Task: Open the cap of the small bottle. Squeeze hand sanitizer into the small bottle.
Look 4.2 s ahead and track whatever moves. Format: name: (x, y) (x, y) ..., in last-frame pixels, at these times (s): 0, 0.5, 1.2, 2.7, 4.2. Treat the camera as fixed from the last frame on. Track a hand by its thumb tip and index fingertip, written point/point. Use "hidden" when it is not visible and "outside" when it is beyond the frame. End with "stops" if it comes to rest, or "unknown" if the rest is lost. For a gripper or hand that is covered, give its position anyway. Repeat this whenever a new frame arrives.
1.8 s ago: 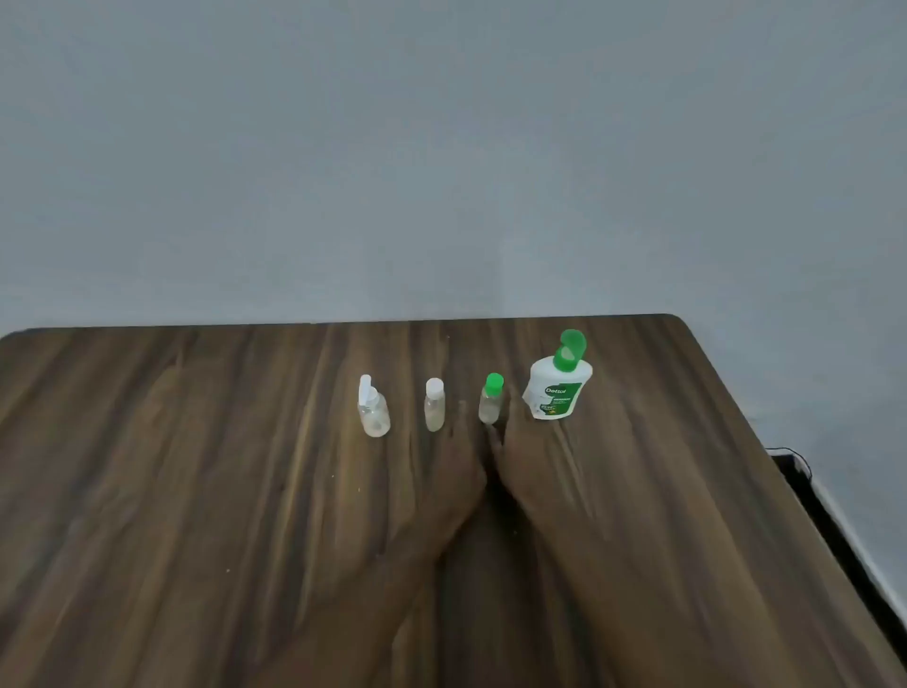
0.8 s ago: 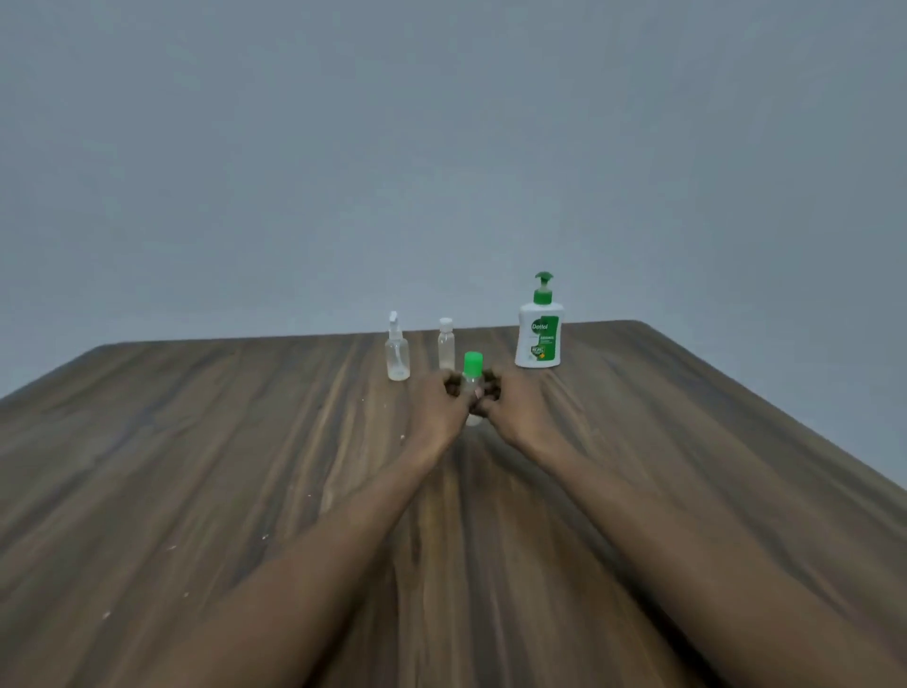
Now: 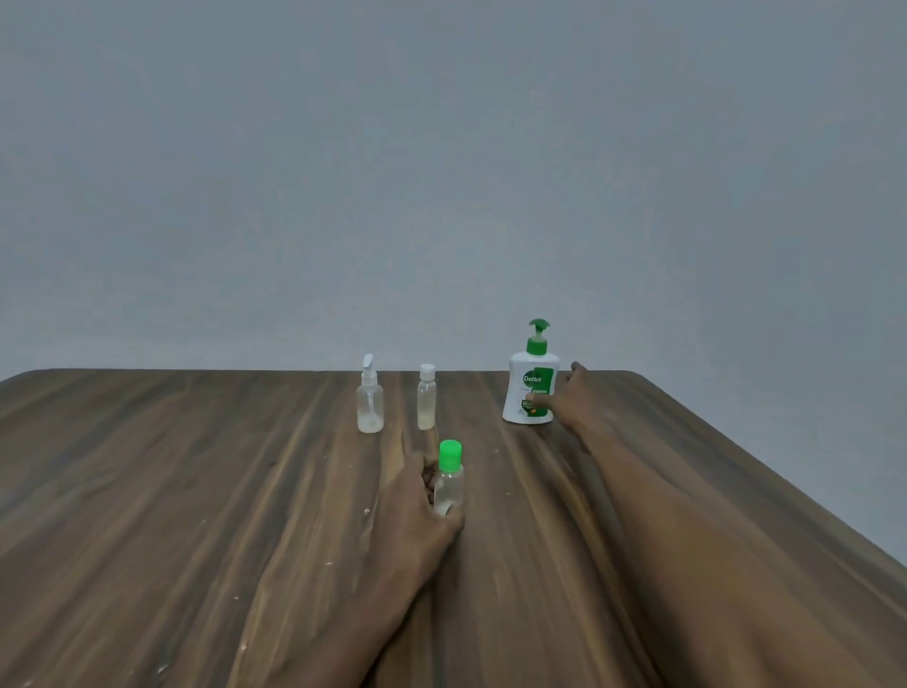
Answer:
small clear plastic bottle: (448, 492) (449, 489) (426, 493) stops
small green bottle cap: (449, 454) (449, 452) (427, 452) (429, 452) (459, 492)
white and green Dettol pump bottle: (531, 387) (524, 423) (541, 467) (550, 479) (550, 479)
left hand: (461, 498)/(444, 484) (470, 501)/(448, 469) (437, 514)/(421, 491) stops
right hand: (530, 402)/(574, 369) (510, 440)/(523, 419) (521, 481)/(553, 455) (412, 461)/(430, 442) (485, 462)/(474, 445)

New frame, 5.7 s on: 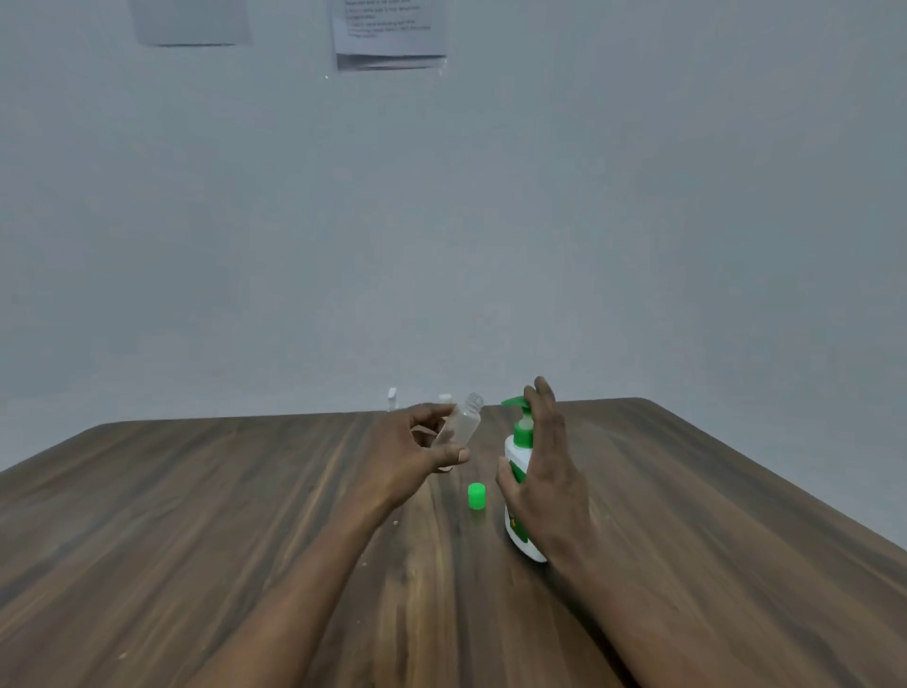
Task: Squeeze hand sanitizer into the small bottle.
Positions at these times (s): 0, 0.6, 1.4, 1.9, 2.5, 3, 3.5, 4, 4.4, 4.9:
left hand: (467, 454)/(460, 413) (459, 465)/(459, 433) (470, 449)/(470, 422) stops
right hand: (502, 457)/(530, 386) (502, 458)/(517, 387) (527, 420)/(524, 388) (520, 427)/(518, 402) stops

